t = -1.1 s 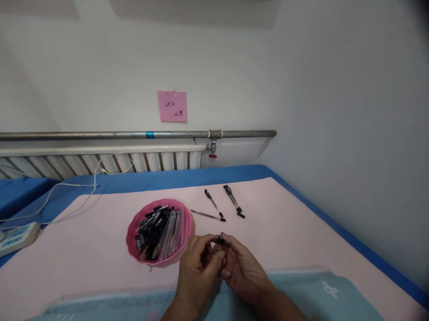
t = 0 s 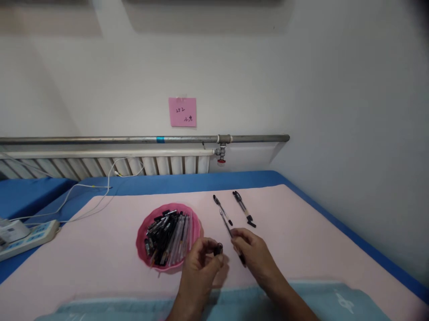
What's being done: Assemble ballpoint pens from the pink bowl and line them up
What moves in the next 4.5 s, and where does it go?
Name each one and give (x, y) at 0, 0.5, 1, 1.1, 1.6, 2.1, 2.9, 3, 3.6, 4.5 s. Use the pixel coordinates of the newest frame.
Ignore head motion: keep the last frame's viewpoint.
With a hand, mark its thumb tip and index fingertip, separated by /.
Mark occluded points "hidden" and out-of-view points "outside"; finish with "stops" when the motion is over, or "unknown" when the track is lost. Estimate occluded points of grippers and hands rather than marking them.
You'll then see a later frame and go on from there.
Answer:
black and clear pen cap: (217, 250) (207, 238) (197, 236) (198, 237) (191, 233) (192, 234) (201, 239) (202, 240) (198, 240) (194, 248)
clear pen barrel with black end: (233, 237) (248, 235) (220, 254) (214, 251) (222, 245) (225, 249) (224, 252) (223, 253) (219, 257) (214, 263)
left hand: (224, 252)/(219, 247) (208, 240)/(210, 231) (199, 235)/(199, 230) (199, 236)/(197, 229) (193, 232)/(194, 226) (192, 230)/(190, 221) (191, 228)/(202, 224) (192, 229)/(202, 224) (189, 227)/(204, 233) (186, 225)/(191, 248)
right hand: (233, 235)/(229, 233) (244, 230)/(246, 232) (229, 240)/(226, 240) (216, 252)/(212, 246) (227, 248)/(219, 241) (231, 255)/(218, 245) (229, 256)/(216, 248) (228, 256)/(215, 248) (222, 258)/(212, 255) (214, 266)/(209, 273)

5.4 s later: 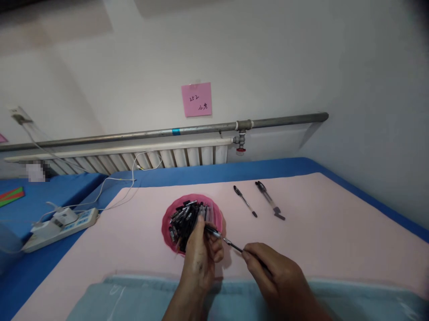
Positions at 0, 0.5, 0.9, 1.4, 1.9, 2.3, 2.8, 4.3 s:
black and clear pen cap: (213, 232) (217, 234) (226, 239) (221, 243) (215, 239) (222, 240) (219, 243) (226, 238)
clear pen barrel with black end: (244, 252) (246, 253) (246, 254) (240, 259) (238, 258) (241, 256) (237, 260) (241, 254)
left hand: (201, 213)/(213, 226) (206, 214)/(217, 229) (216, 220)/(225, 239) (213, 219)/(218, 241) (208, 217)/(214, 233) (216, 219)/(220, 237) (214, 220)/(219, 235) (218, 219)/(223, 223)
right hand: (248, 253)/(242, 260) (249, 253)/(243, 261) (249, 253)/(243, 261) (239, 257)/(234, 263) (237, 256)/(236, 269) (240, 254)/(239, 267) (238, 256)/(238, 273) (241, 253)/(240, 267)

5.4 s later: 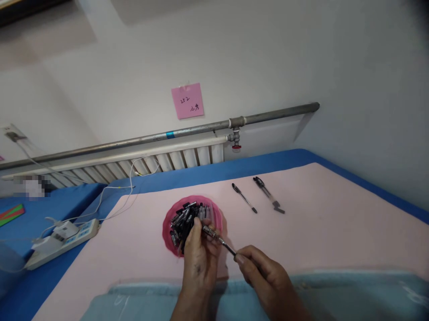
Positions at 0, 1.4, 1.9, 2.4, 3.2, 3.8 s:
black and clear pen cap: (210, 233) (220, 232) (226, 232) (227, 232) (215, 225) (221, 228)
clear pen barrel with black end: (233, 252) (242, 254) (245, 249) (247, 250) (243, 250) (232, 261)
left hand: (201, 217)/(209, 221) (215, 220)/(218, 220) (219, 221)/(223, 220) (221, 223)/(225, 218) (206, 217)/(208, 208) (209, 221)/(215, 209)
right hand: (239, 253)/(241, 271) (240, 251)/(243, 267) (243, 246)/(242, 256) (247, 252)/(235, 242) (250, 254)/(245, 255) (242, 261)/(232, 264)

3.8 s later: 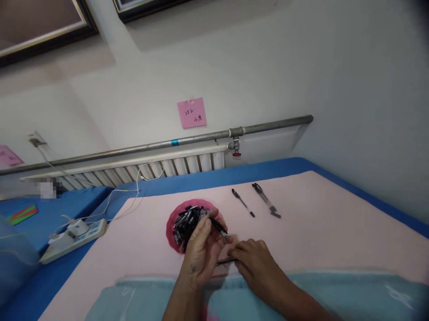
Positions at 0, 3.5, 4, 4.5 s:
black and clear pen cap: (219, 226) (272, 230) (259, 208) (239, 239)
clear pen barrel with black end: (230, 260) (247, 259) stops
right hand: (238, 260)/(229, 262) (274, 230)/(266, 218) (257, 211)/(251, 202) (237, 241)/(233, 235)

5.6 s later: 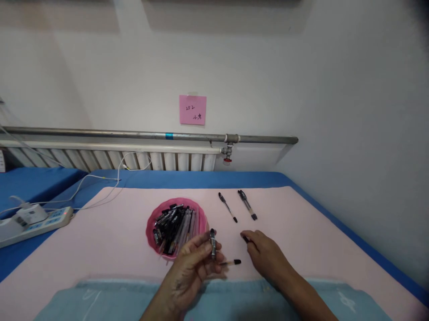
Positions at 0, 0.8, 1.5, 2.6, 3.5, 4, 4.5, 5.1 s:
black and clear pen cap: (213, 243) (192, 234) (187, 227) (192, 241) (212, 312) (213, 307) stops
clear pen barrel with black end: (225, 263) (213, 266) (225, 247) (228, 278) (224, 267) (229, 284) (227, 281) (224, 271)
left hand: (213, 243)/(213, 236) (189, 228)/(192, 224) (183, 223)/(183, 219) (196, 240)/(193, 232) outside/(212, 314) (203, 247)/(209, 242) (203, 244)/(205, 243) (196, 237)/(200, 235)
right hand: (252, 240)/(240, 232) (232, 269)/(221, 269) (236, 252)/(228, 253) outside (237, 267)/(232, 275) (230, 281)/(226, 293) (225, 277)/(227, 291) (223, 267)/(219, 283)

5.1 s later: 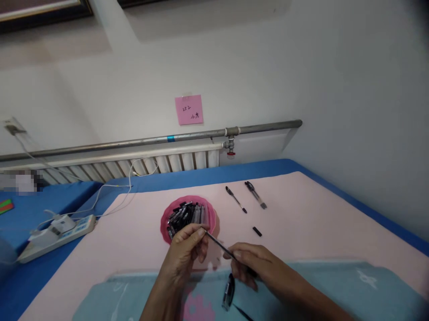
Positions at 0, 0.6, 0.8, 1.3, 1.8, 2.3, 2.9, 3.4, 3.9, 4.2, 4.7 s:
right hand: (232, 253)/(231, 268) (232, 249)/(234, 260) (228, 251)/(232, 263) (229, 253)/(227, 267) (229, 256)/(233, 270) (233, 256)/(237, 273) (229, 256)/(229, 270) (230, 249)/(230, 267) (228, 253)/(229, 271) (229, 251)/(227, 260) (227, 251)/(227, 264)

